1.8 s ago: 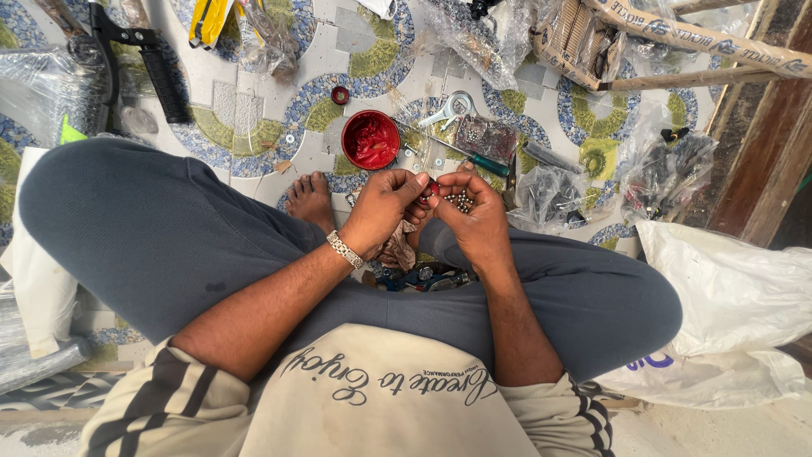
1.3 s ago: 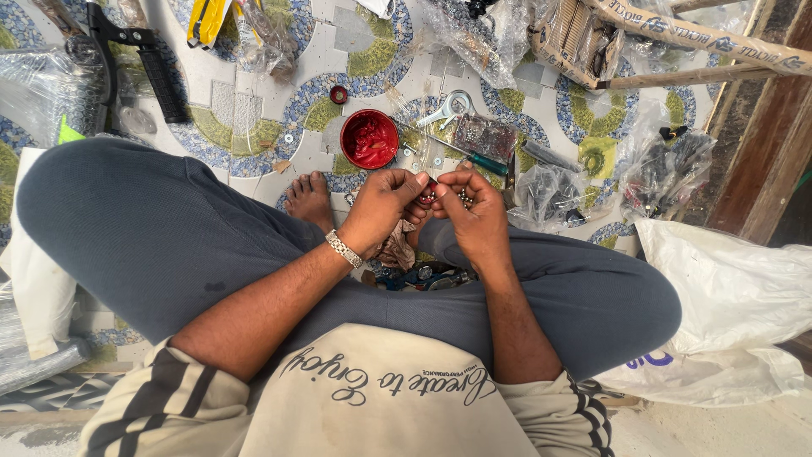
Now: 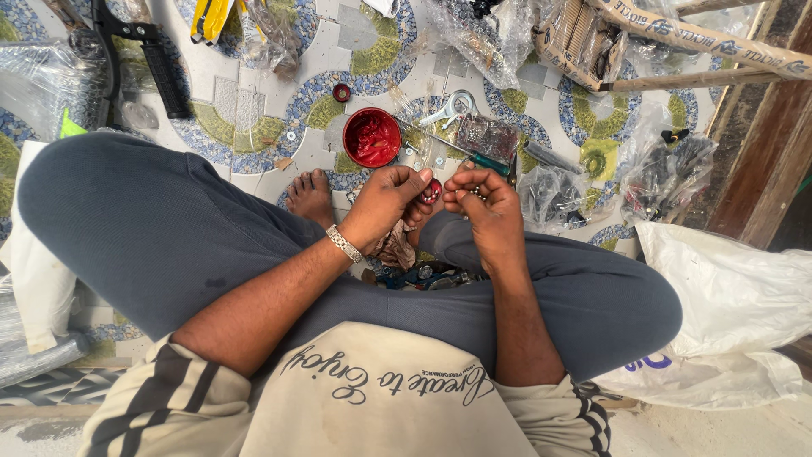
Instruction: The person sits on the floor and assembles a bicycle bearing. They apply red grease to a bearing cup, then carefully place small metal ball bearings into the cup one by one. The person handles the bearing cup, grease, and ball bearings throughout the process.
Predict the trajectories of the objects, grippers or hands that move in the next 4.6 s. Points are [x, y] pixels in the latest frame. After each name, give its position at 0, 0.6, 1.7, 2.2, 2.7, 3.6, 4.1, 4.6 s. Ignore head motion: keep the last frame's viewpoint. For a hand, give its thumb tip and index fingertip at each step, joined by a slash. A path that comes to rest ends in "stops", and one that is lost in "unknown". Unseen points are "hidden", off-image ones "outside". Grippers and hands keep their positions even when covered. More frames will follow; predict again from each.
left hand: [425, 171]/[427, 196] [430, 171]/[427, 202] [432, 174]/[431, 202] [434, 178]/[432, 203] [436, 186]/[430, 204] [434, 183]/[428, 201] [422, 169]/[427, 187] [422, 176]/[433, 184]
right hand: [459, 191]/[455, 182] [445, 200]/[453, 187] stops

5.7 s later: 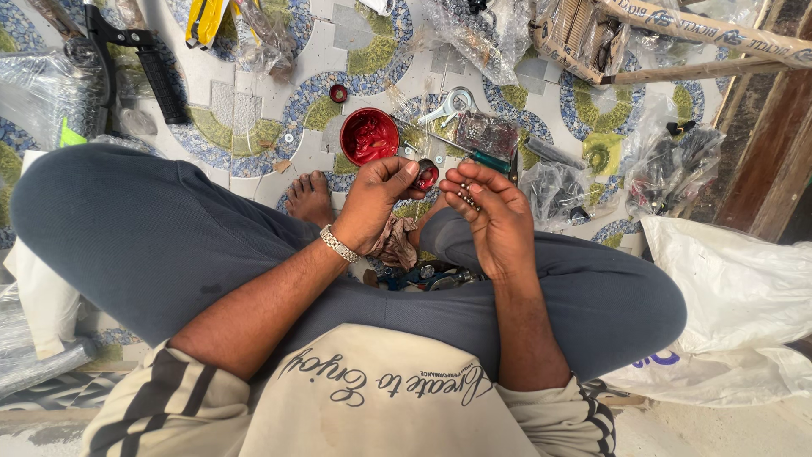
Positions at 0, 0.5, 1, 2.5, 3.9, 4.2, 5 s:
right hand: [470, 186]/[464, 169] [461, 191]/[456, 173] [459, 188]/[453, 175] [452, 192]/[449, 179] [463, 190]/[457, 172] [453, 193]/[448, 177] [445, 191]/[457, 169]

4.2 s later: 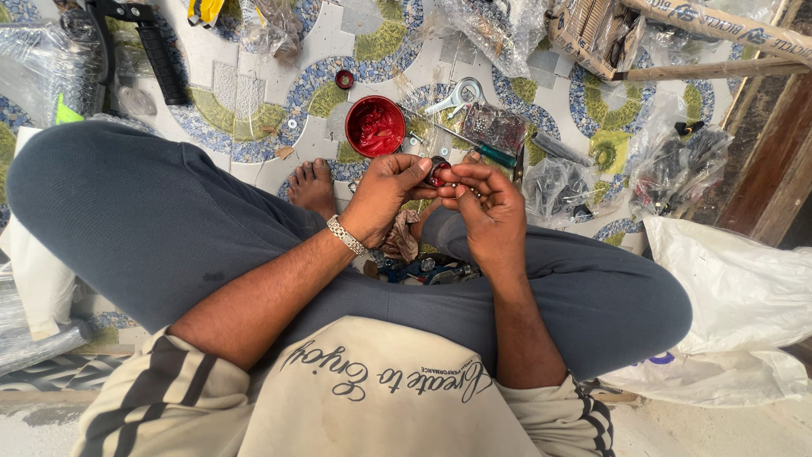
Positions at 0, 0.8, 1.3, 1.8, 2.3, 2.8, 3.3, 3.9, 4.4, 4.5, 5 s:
handful of small steel ball bearings: [478, 194] [478, 191] [473, 186] [472, 188] [473, 191] [467, 189] [467, 197] [466, 199] [462, 201] [461, 201] [470, 187]
right hand: [460, 186]/[455, 170] [452, 183]/[465, 162] [451, 184]/[456, 168] [448, 188]/[454, 172] [450, 184]/[453, 174] [457, 188]/[448, 172] [444, 187]/[445, 179] [436, 185]/[448, 184] [460, 179]/[453, 177] [464, 181]/[452, 176] [462, 186]/[458, 171]

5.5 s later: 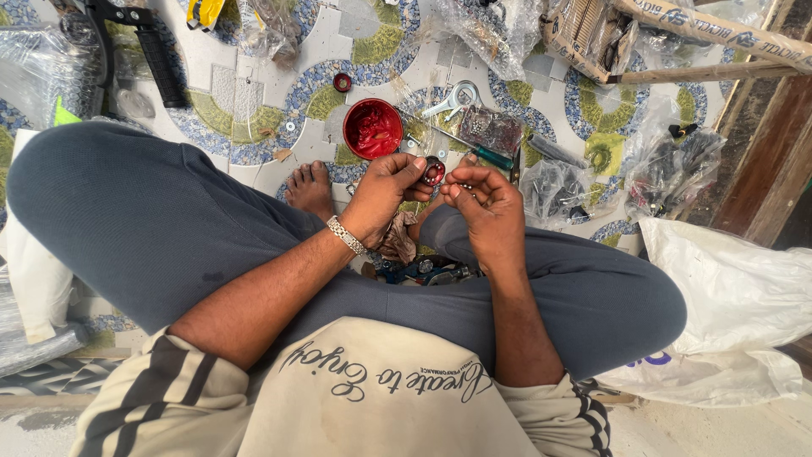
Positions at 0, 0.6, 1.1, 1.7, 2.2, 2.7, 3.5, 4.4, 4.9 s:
greased metal bearing cup: [431, 171] [433, 170] [434, 172] [435, 174] [437, 176] [437, 174] [436, 178] [435, 177] [461, 144]
handful of small steel ball bearings: [466, 187] [457, 193] [458, 189] [458, 185] [477, 191] [478, 191] [476, 191] [466, 191] [475, 159]
left hand: [421, 159]/[430, 174] [421, 159]/[431, 173] [423, 161]/[431, 176] [424, 162]/[433, 176] [425, 162]/[434, 178] [424, 163]/[433, 177] [424, 168]/[434, 176] [420, 163]/[430, 175] [376, 113]/[389, 122]
right hand: [453, 188]/[455, 175] [466, 190]/[463, 174] [465, 192]/[464, 177] [464, 185]/[468, 171] [460, 185]/[464, 173] [454, 185]/[465, 171] [452, 183]/[459, 174] [427, 203]/[442, 163] [447, 149]/[461, 126]

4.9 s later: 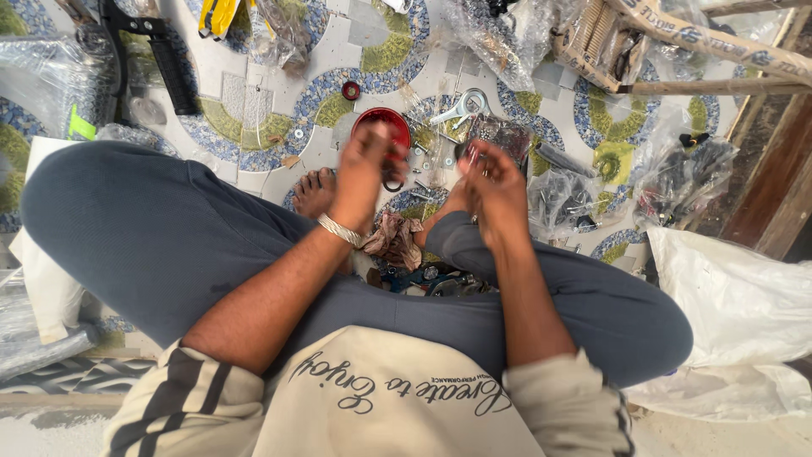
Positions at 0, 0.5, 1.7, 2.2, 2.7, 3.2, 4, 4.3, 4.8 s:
greased metal bearing cup: [469, 155] [417, 90] [395, 97] stops
greased metal bearing cup: [350, 90] [351, 79] outside [415, 164] [438, 179] [445, 172] [432, 154] [430, 172] [433, 184]
handful of small steel ball bearings: [483, 171] [432, 95] hidden [471, 190] hidden hidden [477, 180] [478, 179] [471, 186]
left hand: [385, 125]/[398, 133] [355, 61]/[345, 37] [388, 19]/outside [411, 187]/[420, 149] [431, 200]/[455, 161] [435, 175]/[440, 162] [422, 144]/[434, 152] [429, 157]/[436, 172] [435, 162]/[439, 180]
right hand: [455, 161]/[470, 138] [391, 79]/[408, 54] [486, 91]/[481, 84] [494, 177]/[462, 171] [457, 184]/[450, 169] [459, 179]/[455, 164] [491, 172]/[468, 162] [466, 182]/[460, 168] [454, 191]/[451, 183]

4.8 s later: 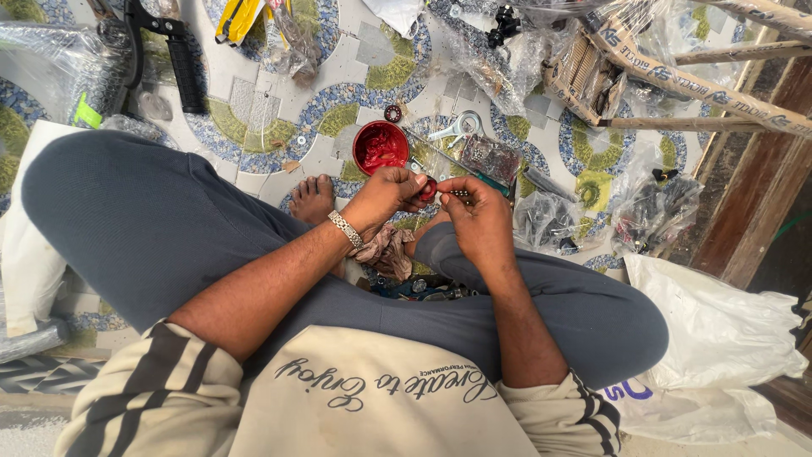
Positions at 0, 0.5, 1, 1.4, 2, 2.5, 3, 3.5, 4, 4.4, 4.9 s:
greased metal bearing cup: [426, 192] [429, 191] [431, 194] [430, 194] [431, 193] [432, 193] [429, 189] [429, 187] [429, 185] [431, 184] [437, 179]
handful of small steel ball bearings: [462, 194] [457, 191] [458, 202] [458, 204] [461, 210] [462, 211] hidden hidden hidden hidden hidden
right hand: [446, 199]/[443, 190] [445, 193]/[444, 183] [441, 192]/[437, 183] [441, 192]/[436, 183] [441, 192]/[438, 183] [443, 192]/[438, 183] [439, 193]/[437, 179] [439, 191]/[435, 180] [442, 189]/[439, 177] [442, 190]/[439, 177] [448, 185]/[453, 168]

